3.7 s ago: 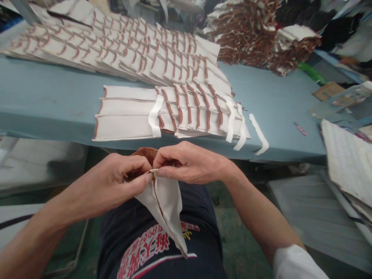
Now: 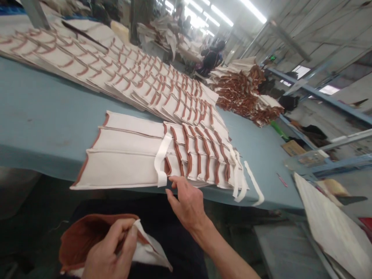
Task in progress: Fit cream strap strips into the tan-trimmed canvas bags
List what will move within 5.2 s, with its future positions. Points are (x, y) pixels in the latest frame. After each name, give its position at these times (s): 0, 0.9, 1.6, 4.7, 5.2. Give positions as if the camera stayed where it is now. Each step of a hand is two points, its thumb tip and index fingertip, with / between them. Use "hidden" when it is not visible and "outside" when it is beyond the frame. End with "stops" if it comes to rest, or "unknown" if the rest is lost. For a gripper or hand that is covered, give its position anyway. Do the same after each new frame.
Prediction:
tan-trimmed canvas bag: (110, 244) (158, 213) (164, 210) outside hidden
cream strap strip: (160, 160) (164, 162) (159, 169) (172, 223) (207, 237)
cream strap strip: hidden hidden (163, 158) (196, 143) (196, 143)
left hand: (139, 226)/(140, 228) (162, 183)/(159, 190) (153, 180)/(153, 191) (172, 263)/(172, 269) unknown
right hand: (171, 190)/(168, 181) (170, 177)/(172, 191) (167, 175)/(163, 192) (173, 177)/(165, 181) (229, 240)/(193, 231)

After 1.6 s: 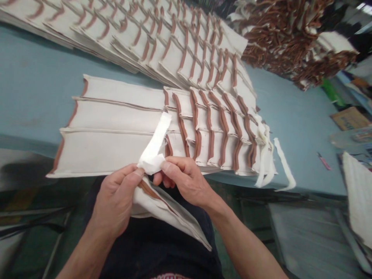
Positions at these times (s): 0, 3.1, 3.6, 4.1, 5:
tan-trimmed canvas bag: (160, 205) outside hidden hidden outside
cream strap strip: (152, 153) (169, 220) outside outside outside
cream strap strip: (158, 138) (206, 115) stops
left hand: (143, 168)/(148, 180) (168, 272)/(171, 269) unknown
right hand: (159, 164)/(156, 186) (159, 176)/(155, 174) unknown

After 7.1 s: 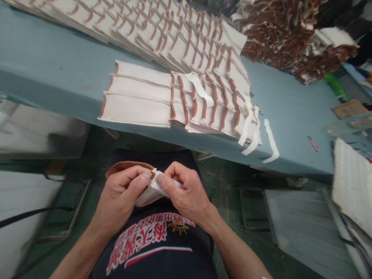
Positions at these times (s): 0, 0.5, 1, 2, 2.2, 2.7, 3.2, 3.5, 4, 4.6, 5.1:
tan-trimmed canvas bag: (146, 190) (144, 190) (147, 187) (151, 179) (150, 182) (153, 193) (145, 198) (155, 206) (164, 199) (171, 190) (171, 195)
cream strap strip: (158, 180) (156, 179) (158, 179) (164, 186) (165, 193) (169, 205) (166, 236) (166, 238) (174, 221) (180, 220) (177, 207)
left hand: (148, 173)/(152, 184) (150, 171)/(150, 183) (154, 170)/(154, 178) (153, 182)/(157, 186) (154, 184)/(158, 190) (153, 190)/(153, 197) (143, 200)/(151, 214) (148, 200)/(147, 219) (161, 193)/(163, 199) (153, 189)/(166, 196) (159, 187)/(170, 187)
right hand: (154, 177)/(167, 187) (153, 176)/(167, 187) (155, 175)/(167, 183) (148, 180)/(165, 186) (146, 182)/(161, 189) (159, 178)/(170, 192) (135, 226)/(156, 198) (147, 212)/(176, 205) (166, 194)/(171, 191) (174, 202)/(183, 199) (160, 177)/(173, 183)

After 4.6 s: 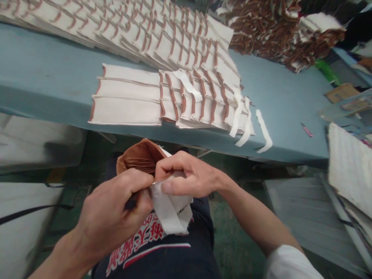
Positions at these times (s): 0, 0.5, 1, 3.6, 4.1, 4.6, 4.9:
cream strap strip: (166, 209) (164, 197) (169, 212) hidden hidden hidden hidden
tan-trimmed canvas bag: (128, 95) (128, 95) (128, 95) (118, 97) outside (129, 173) (147, 164)
left hand: (140, 183)/(154, 189) (147, 181)/(157, 180) (147, 176)/(148, 190) (96, 118)/(97, 122) (43, 113)/(60, 131) unknown
right hand: (158, 192)/(169, 189) (141, 169)/(160, 176) (156, 191)/(168, 196) (153, 163)/(151, 160) (117, 144)/(124, 122) (154, 169)/(156, 171) (168, 172)/(167, 177)

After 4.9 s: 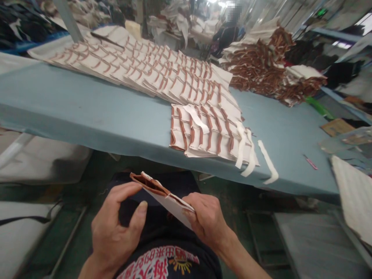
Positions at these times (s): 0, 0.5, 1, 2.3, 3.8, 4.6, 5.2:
tan-trimmed canvas bag: (164, 200) (170, 203) (166, 214) (162, 255) (171, 275) (168, 257) (164, 259)
left hand: (142, 199)/(143, 189) (164, 203)/(171, 208) (166, 216)/(171, 229) (147, 258)/(146, 263) (168, 269)/outside (149, 249)/(149, 269) (149, 250)/(141, 275)
right hand: (185, 212)/(180, 213) (179, 215)/(180, 216) (162, 230)/(175, 218) (145, 256)/(143, 257) (176, 218)/(169, 221) (157, 236)/(156, 241) (150, 234)/(159, 241)

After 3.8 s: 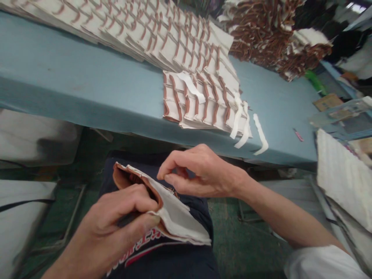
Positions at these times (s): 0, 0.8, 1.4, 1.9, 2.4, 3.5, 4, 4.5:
tan-trimmed canvas bag: (163, 208) (159, 204) (158, 207) (158, 210) (158, 214) (137, 217) (134, 221) (136, 228)
left hand: (163, 214)/(162, 233) (144, 202)/(145, 217) (145, 204)/(139, 224) (146, 205)/(145, 225) (142, 205)/(135, 226) (108, 205)/(120, 214) (118, 203)/(123, 219) (134, 207)/(125, 227)
right hand: (169, 174)/(163, 177) (151, 192)/(151, 197) (144, 191)/(154, 197) (153, 199)/(155, 203) (154, 200)/(157, 203) (120, 199)/(121, 195) (119, 195)/(127, 199) (119, 199)/(139, 205)

